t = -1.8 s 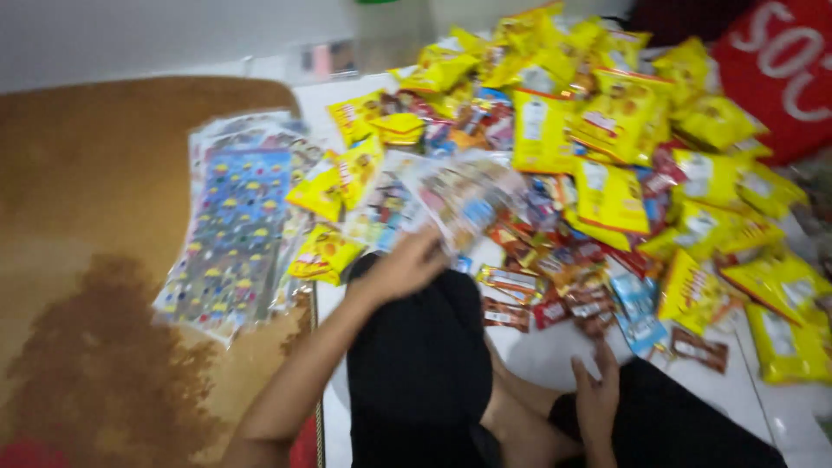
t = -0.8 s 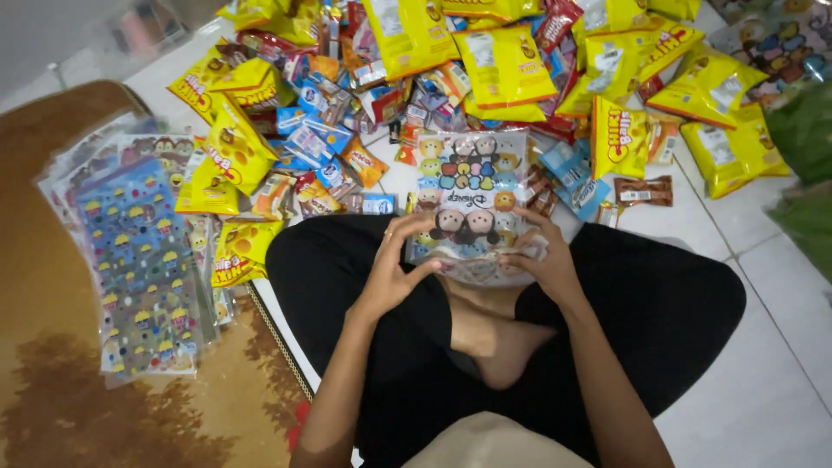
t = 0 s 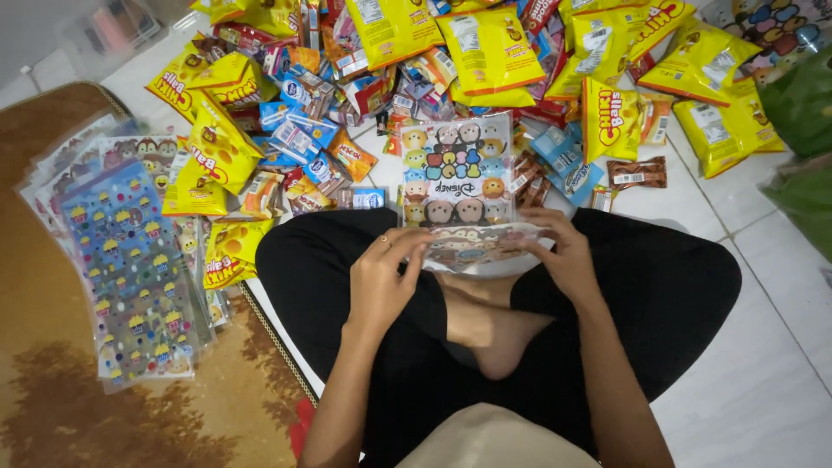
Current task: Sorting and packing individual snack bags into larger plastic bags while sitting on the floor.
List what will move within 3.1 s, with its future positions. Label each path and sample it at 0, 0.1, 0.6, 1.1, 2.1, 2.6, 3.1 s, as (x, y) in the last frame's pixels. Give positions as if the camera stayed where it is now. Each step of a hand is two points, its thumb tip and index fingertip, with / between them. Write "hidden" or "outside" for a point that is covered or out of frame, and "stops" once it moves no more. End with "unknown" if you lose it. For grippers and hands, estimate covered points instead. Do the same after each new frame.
Disney Tsum Tsum plastic bag: (462, 192) (463, 193) (482, 203) (470, 210) (479, 195) (488, 196) (508, 200)
small blue milk carton: (368, 198) (368, 198) (368, 198) (369, 198) (408, 268) (430, 255) (457, 259)
left hand: (420, 245)/(434, 238) (421, 244)/(435, 235) (450, 255)/(459, 237) (363, 200)/(371, 180) (406, 266)/(412, 218) (440, 265)/(434, 218) (455, 272)/(460, 244)
right hand: (515, 241)/(521, 224) (532, 236)/(534, 227) (557, 267)/(557, 259) (508, 265)/(504, 262) (516, 245)/(512, 236) (525, 255)/(515, 251) (536, 255)/(533, 249)

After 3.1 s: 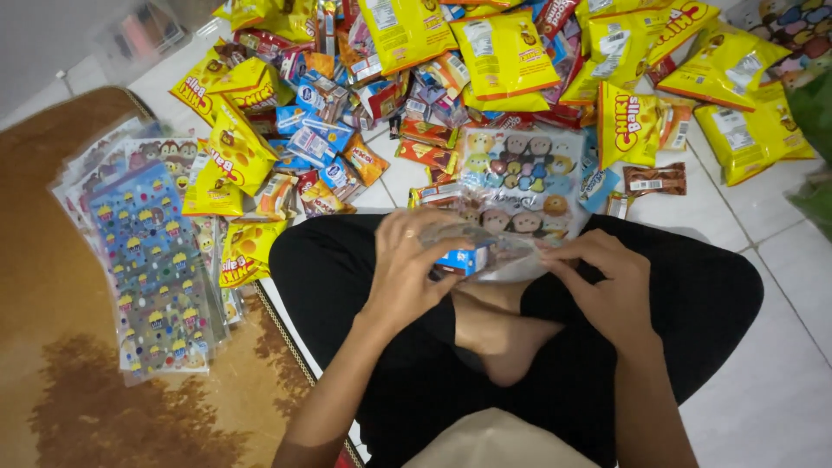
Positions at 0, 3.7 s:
Disney Tsum Tsum plastic bag: (517, 202) (688, 113)
left hand: (462, 273)/(468, 246) (569, 292)/(575, 289)
right hand: (544, 257)/(542, 252) outside

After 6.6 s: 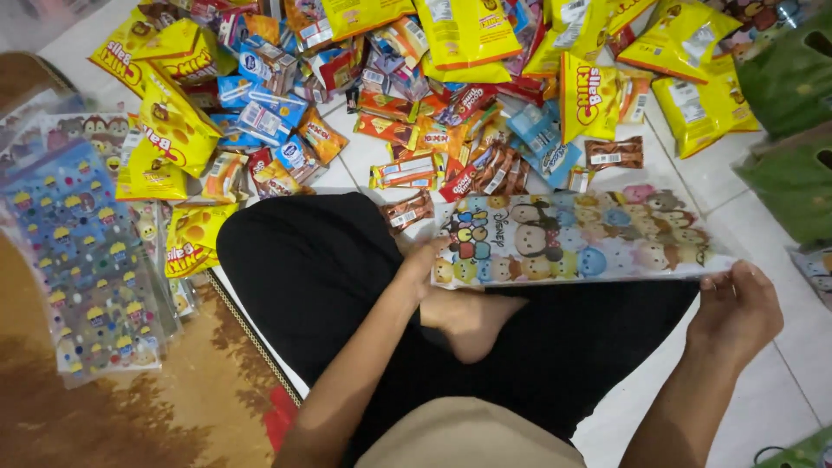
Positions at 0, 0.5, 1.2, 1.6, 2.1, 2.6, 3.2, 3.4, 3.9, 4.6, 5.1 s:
Disney Tsum Tsum plastic bag: (572, 238) (576, 245) (570, 185) (564, 169) (543, 175) (550, 174) (553, 169) (547, 171) (584, 188) (671, 139) (683, 55)
left hand: (453, 236)/(451, 232) (458, 218)/(449, 203) (421, 202)/(422, 205) (444, 217)/(442, 187) (432, 202)/(438, 203) (457, 201)/(435, 205) (483, 267)/(467, 241) (474, 272)/(465, 263) (451, 268)/(450, 262) (492, 279)/(498, 264) (514, 209)/(504, 170)
right hand: (734, 268)/(739, 268) (714, 267)/(717, 268) (704, 193)/(713, 200) (680, 153)/(688, 158) (658, 163)/(663, 158) (662, 164)/(667, 160) (665, 168)/(669, 166) (665, 166)/(669, 166) (725, 132)/(733, 135) outside outside

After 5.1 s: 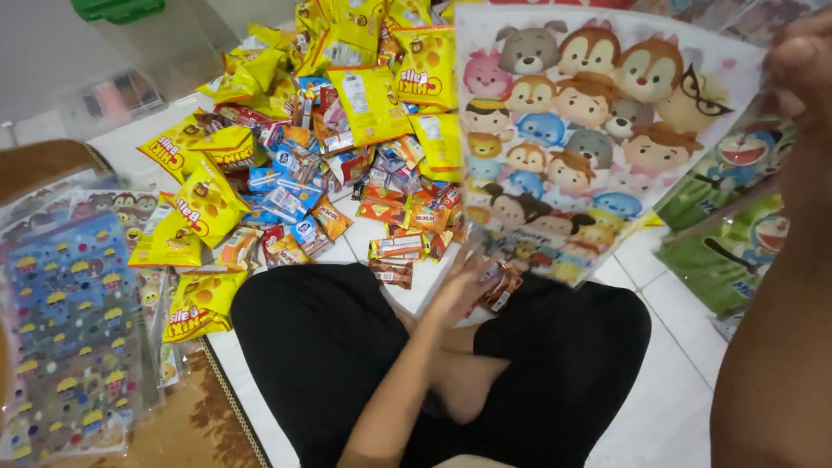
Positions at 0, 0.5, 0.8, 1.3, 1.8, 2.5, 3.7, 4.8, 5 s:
Disney Tsum Tsum plastic bag: (578, 143) (562, 159) (532, 186) (502, 202) (487, 215) (488, 215) (517, 210) (513, 219) (510, 214)
long orange wafer bar: (398, 243) (398, 243) (398, 243) (359, 193) (431, 148) (489, 129) (474, 218) hidden hidden
left hand: (483, 263)/(473, 237) (448, 272)/(444, 253) (394, 248)/(396, 228) (346, 193)/(328, 181) (408, 146)/(403, 135) (462, 126)/(456, 110) (471, 216)/(461, 199) (473, 214)/(467, 204) (480, 224)/(475, 212)
right hand: (780, 44)/(779, 59) (735, 114)/(698, 91) (622, 135)/(626, 127) (590, 151)/(591, 153) (558, 175)/(557, 170) (561, 179)/(554, 172) (563, 178)/(553, 166) (558, 181)/(551, 173) (552, 179)/(549, 173)

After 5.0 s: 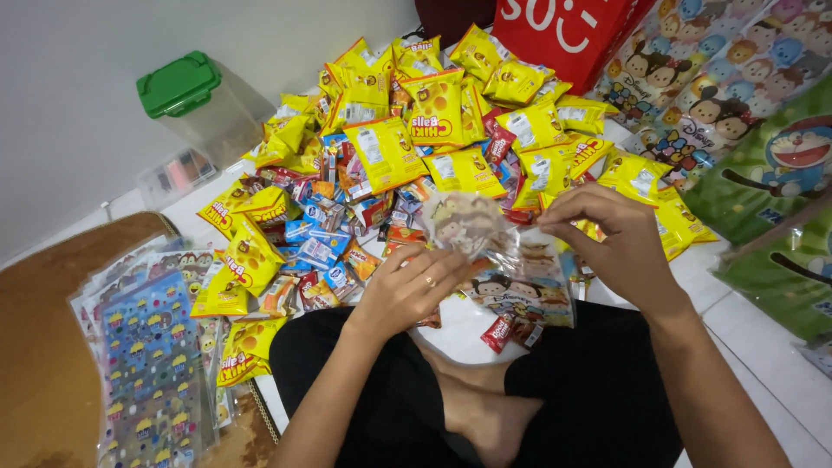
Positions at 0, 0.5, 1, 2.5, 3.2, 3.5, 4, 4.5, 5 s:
Disney Tsum Tsum plastic bag: (504, 266) (507, 265) (522, 270) (515, 253) (535, 255) (532, 251) (530, 244) (518, 255) (529, 260)
long orange wafer bar: hidden (474, 307) (484, 238) hidden hidden hidden hidden hidden hidden
small brown snack packet: (429, 319) (429, 319) (429, 319) (389, 248) hidden hidden hidden hidden hidden
red Good Time cookie packet: (499, 331) (499, 331) (499, 331) (499, 331) (499, 331) (499, 331) (499, 331) (401, 254) (503, 218)
left hand: (474, 279)/(468, 267) (461, 289)/(467, 277) (496, 235)/(494, 218) (390, 237)/(365, 248) (506, 212)/(511, 202) (416, 233)/(420, 235) (498, 346)/(482, 320) (385, 266)/(395, 257) (478, 193)/(499, 189)
right hand: (546, 227)/(540, 222) (570, 240)/(529, 253) (576, 244)/(540, 256) (587, 215)/(554, 229) (592, 219)/(573, 231) (593, 219)/(574, 231) (591, 209)/(575, 223) (587, 210)/(564, 227) (586, 213)/(568, 219)

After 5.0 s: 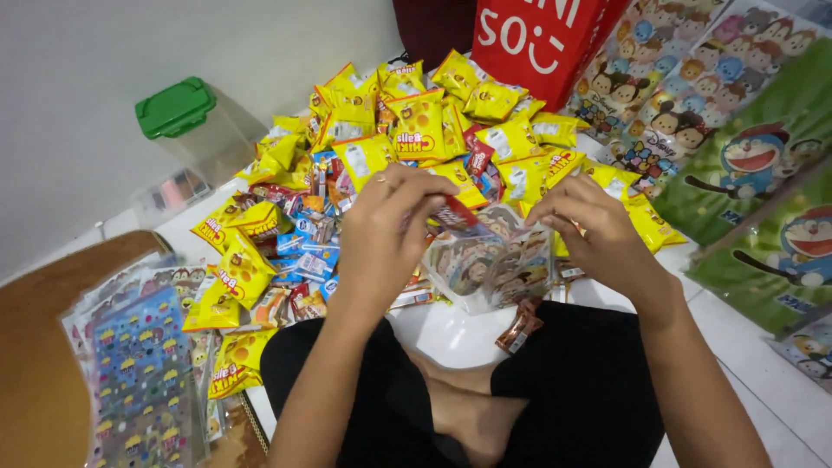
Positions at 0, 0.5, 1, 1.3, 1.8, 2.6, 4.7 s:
Disney Tsum Tsum plastic bag: (494, 260) (500, 258) (483, 255) (534, 264) (513, 270) (505, 270) hidden
yellow Chiki Balls bag: (243, 266) (243, 266) (243, 266) (243, 266) (245, 266) (497, 185) hidden
left hand: (440, 197)/(456, 193) (473, 222)/(480, 193) (317, 236)/(301, 222) (263, 241)/(221, 252) (270, 270)/(237, 261) (431, 215)/(426, 181) (382, 261)/(370, 249)
right hand: (541, 216)/(526, 221) (542, 217)/(533, 220) (548, 218)/(538, 218) (621, 222)/(604, 214) (579, 206)/(572, 213) (557, 219)/(556, 214) unknown

